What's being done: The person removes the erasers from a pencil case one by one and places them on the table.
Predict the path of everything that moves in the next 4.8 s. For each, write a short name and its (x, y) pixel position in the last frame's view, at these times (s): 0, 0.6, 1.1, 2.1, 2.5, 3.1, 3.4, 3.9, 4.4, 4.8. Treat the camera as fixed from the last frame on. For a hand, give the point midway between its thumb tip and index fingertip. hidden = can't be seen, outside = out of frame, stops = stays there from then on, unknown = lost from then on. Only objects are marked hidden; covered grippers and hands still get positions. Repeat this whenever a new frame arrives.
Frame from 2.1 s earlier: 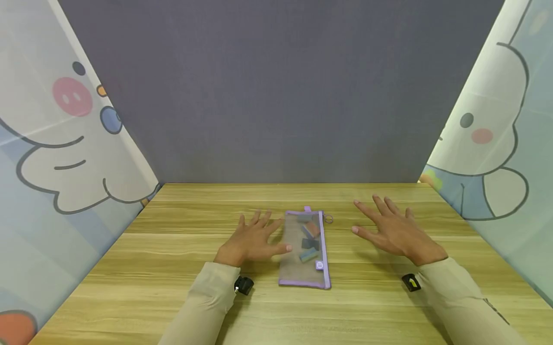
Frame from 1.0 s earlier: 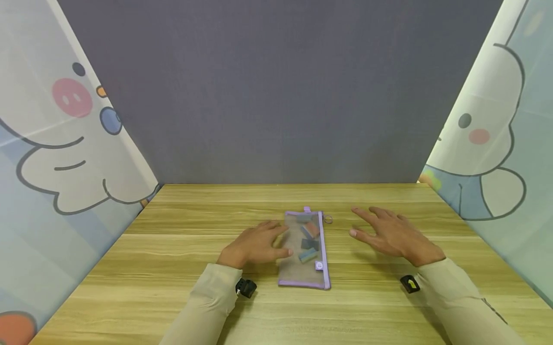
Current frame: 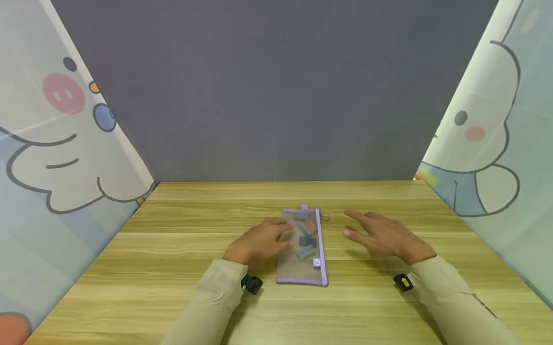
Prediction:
left hand: (292, 238) (301, 236) (305, 237) (308, 236) (309, 238) (310, 237) (311, 235) (311, 236) stops
right hand: (349, 225) (346, 226) (341, 226) (328, 222) (325, 220) (326, 223) (326, 224) (324, 225) (326, 223) (328, 219)

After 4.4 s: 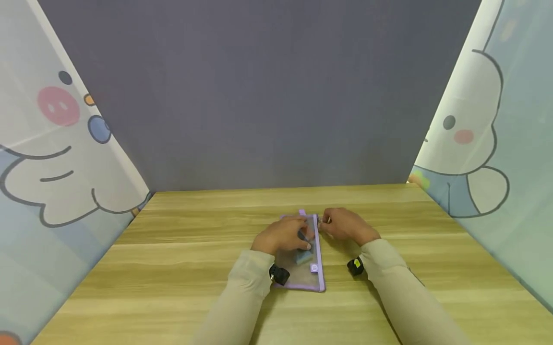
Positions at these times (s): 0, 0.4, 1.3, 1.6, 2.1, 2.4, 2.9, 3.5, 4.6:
left hand: (309, 247) (310, 245) (313, 239) (313, 237) (314, 236) stops

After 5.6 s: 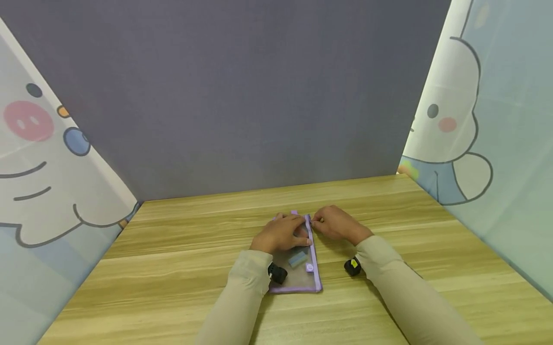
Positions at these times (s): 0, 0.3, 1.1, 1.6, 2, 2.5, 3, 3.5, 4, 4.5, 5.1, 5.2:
right hand: (313, 227) (314, 227) (314, 228) (314, 232) (314, 234) (316, 237) stops

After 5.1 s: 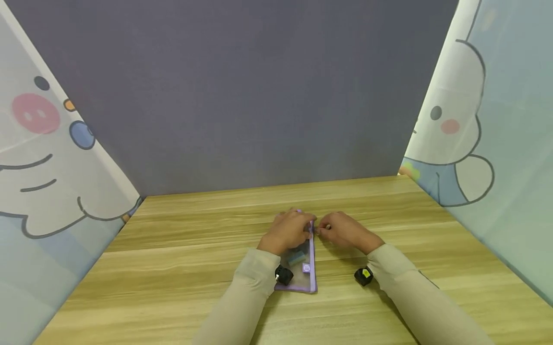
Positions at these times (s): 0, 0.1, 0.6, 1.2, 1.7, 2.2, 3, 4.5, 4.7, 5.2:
left hand: (315, 232) (314, 233) (312, 231) (312, 235) (312, 232) (313, 233) (315, 231) (315, 234) (314, 241) (313, 248)

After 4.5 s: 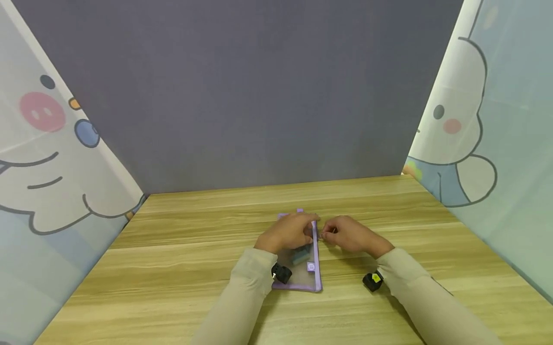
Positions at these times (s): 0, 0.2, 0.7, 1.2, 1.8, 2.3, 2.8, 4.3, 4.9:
left hand: (317, 233) (315, 240) (314, 248) (316, 244) stops
right hand: (326, 242) (326, 241) (325, 239) (324, 240) (324, 244) (325, 249) (327, 249) (326, 249) (328, 254)

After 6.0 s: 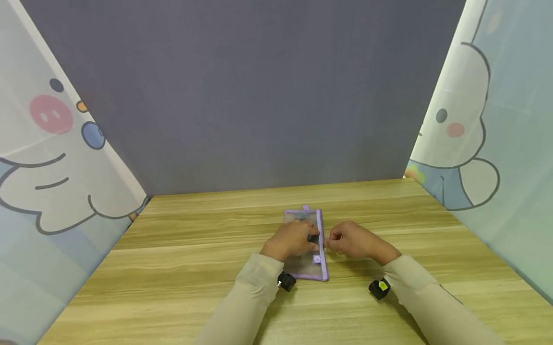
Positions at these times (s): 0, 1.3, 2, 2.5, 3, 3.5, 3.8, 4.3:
right hand: (333, 252) (336, 264) (336, 267) (337, 257) (335, 262) (340, 275) (342, 279) (343, 283)

